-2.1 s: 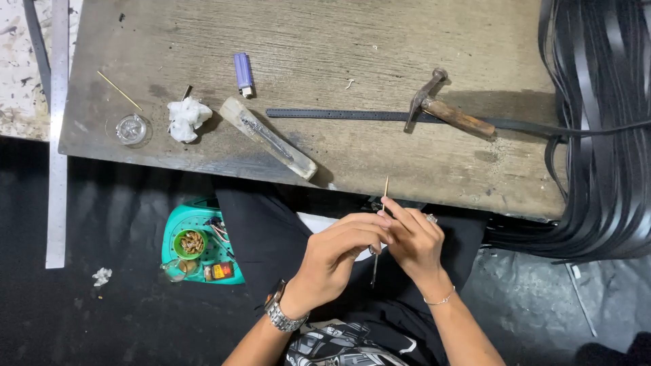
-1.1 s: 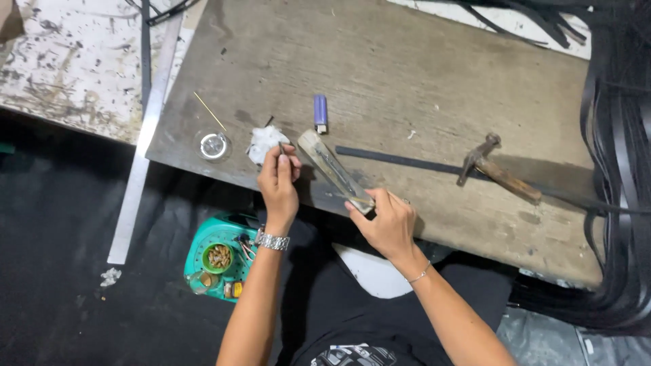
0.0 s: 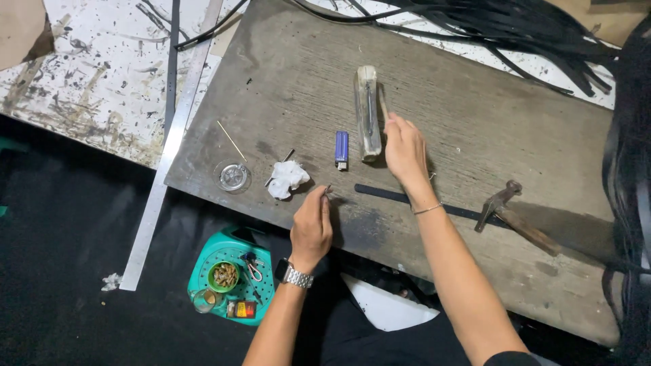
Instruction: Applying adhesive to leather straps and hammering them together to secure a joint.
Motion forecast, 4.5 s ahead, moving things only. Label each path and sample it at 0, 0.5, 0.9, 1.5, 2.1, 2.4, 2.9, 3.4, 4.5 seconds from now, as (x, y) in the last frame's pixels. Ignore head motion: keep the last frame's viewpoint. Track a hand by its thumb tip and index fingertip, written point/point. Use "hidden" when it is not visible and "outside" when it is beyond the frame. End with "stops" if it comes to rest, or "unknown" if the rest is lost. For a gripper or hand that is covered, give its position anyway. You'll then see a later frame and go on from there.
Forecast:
long wooden stick with gray tip: (386, 114) (388, 132) stops
thin metal punch: (328, 190) (330, 192) (379, 210) (399, 200) (424, 182) stops
left hand: (324, 197)/(328, 189) (326, 199)/(329, 189) (375, 213)/(380, 208) (393, 204)/(402, 199) (397, 204)/(406, 194) (384, 205)/(390, 198) (381, 205)/(390, 190) (419, 224)/(426, 215) (466, 244)/(479, 224)
right hand: (390, 123)/(386, 116) (486, 240)/(479, 235) (534, 270)/(549, 256) (517, 262)/(533, 248) (514, 263)/(527, 253) (455, 218)/(455, 215) (392, 161)/(397, 161) (530, 281)/(540, 273) (550, 242)/(562, 227)

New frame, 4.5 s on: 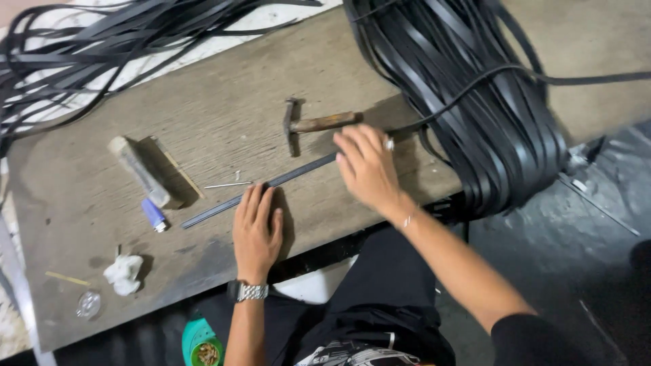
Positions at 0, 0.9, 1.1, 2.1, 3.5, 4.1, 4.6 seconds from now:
plain black leather strap: hidden hidden hidden (503, 164) (486, 194) (400, 175) (383, 205)
left hand: (278, 209)/(272, 189) (296, 280)/(303, 287) (396, 226)/(425, 212) (504, 217)/(502, 209) (468, 218)/(469, 233) (285, 219)/(283, 228) (274, 221)/(274, 226)
right hand: (338, 155)/(335, 137) (371, 195)/(369, 182) (465, 190)/(473, 184) (512, 193)/(510, 187) (522, 189)/(452, 169) (440, 174)/(419, 152) (435, 169)/(426, 157)

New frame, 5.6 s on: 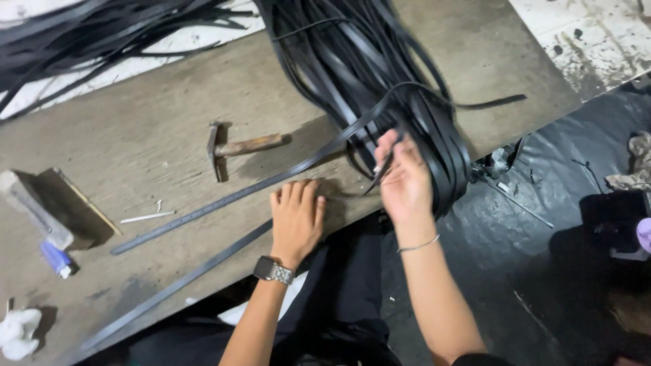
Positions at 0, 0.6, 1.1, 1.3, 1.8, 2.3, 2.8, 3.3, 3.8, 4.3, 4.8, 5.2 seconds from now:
plain black leather strap: (313, 200) (337, 177) (357, 173) (334, 180) (314, 189) (314, 187) (305, 187) (288, 177) (279, 186) (279, 188) (298, 175) (305, 176)
left hand: (324, 197)/(320, 187) (327, 181)/(322, 186) (340, 180)/(334, 174) (333, 184)/(328, 175) (273, 241)/(258, 218) (227, 264)/(204, 241) (179, 281)/(164, 262) (144, 255)/(143, 245) (128, 246)/(134, 243) (127, 249)/(133, 245) (139, 254)/(147, 249) (167, 265)/(161, 256)
right hand: (398, 146)/(400, 133) (470, 137)/(473, 121) (498, 115)/(499, 113) (492, 119)/(522, 116) (299, 223)/(297, 195) (278, 234)/(270, 207) (255, 233)/(248, 218) (174, 301)/(160, 276) (148, 303)/(132, 270) (145, 346)/(148, 316) (177, 344)/(164, 330) (222, 244)/(214, 231)

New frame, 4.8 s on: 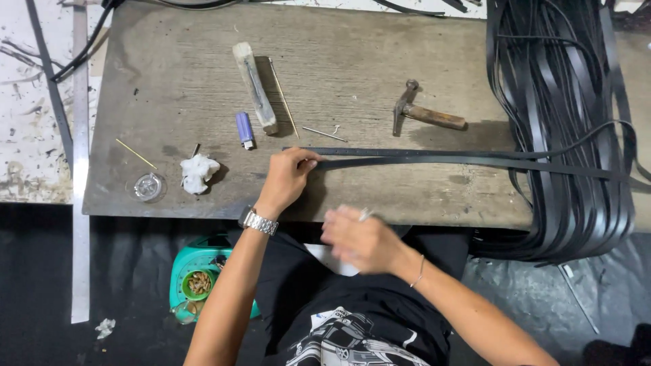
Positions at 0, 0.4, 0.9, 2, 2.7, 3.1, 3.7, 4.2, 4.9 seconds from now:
black leather strap with punched holes: (496, 155) (496, 155) (494, 157) (500, 163) (494, 173) (489, 176) (494, 176) (496, 176) (481, 178)
plain black leather strap: (503, 163) (509, 166) (504, 166) (508, 171) (499, 173) (488, 178) (490, 178) (499, 177) (482, 179)
left hand: (314, 161)/(321, 160) (331, 181)/(334, 171) (326, 182)/(331, 169) (335, 175)/(338, 167) (329, 176)/(339, 171) (316, 179)/(335, 168) (317, 178)/(335, 168) (329, 178)/(335, 171) (312, 176)/(319, 172)
right hand: (334, 247)/(326, 231) (385, 187)/(384, 173) (393, 156)/(395, 151) (436, 174)/(434, 163) (440, 176)/(437, 169) (439, 176)/(435, 169) (441, 175)/(438, 170) (440, 175)/(438, 169) (424, 179)/(422, 172)

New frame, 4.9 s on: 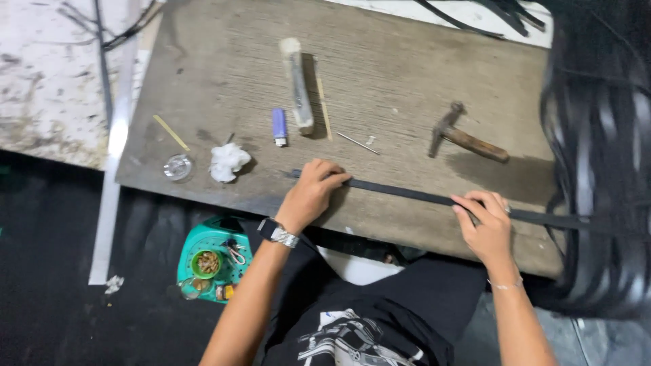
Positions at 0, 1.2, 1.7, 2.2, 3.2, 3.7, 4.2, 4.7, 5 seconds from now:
long wooden stick with gray tip: (322, 98) (322, 98) (322, 98) (322, 98) (434, 117) (457, 195) (457, 204) (532, 169) (463, 153)
left hand: (338, 182)/(346, 179) (325, 181)/(344, 177) (331, 181)/(336, 177) stops
right hand: (454, 205)/(453, 197) (452, 205)/(450, 198) (453, 204)/(451, 197) (443, 183)/(439, 181) (425, 143)/(430, 120) (455, 204)/(459, 193) (459, 208)/(461, 199) (488, 164)/(457, 157) (429, 156)/(410, 164)

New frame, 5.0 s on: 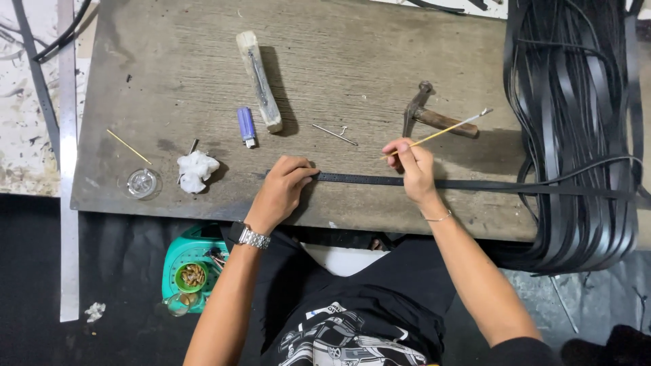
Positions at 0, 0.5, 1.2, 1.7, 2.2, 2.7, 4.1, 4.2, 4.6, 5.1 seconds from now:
long wooden stick with gray tip: (435, 135) (403, 141) (356, 161) (366, 152) (367, 152) (373, 158) (405, 156) (401, 158) (422, 154) (409, 160)
right hand: (402, 142)/(384, 152) (367, 152)/(359, 160) (325, 167)/(327, 177) (340, 163)/(337, 173) (339, 163)/(342, 176) (348, 166)/(348, 177) (376, 165)/(371, 176) (373, 166)/(371, 178) (387, 162)/(382, 174) (383, 166)/(383, 180)

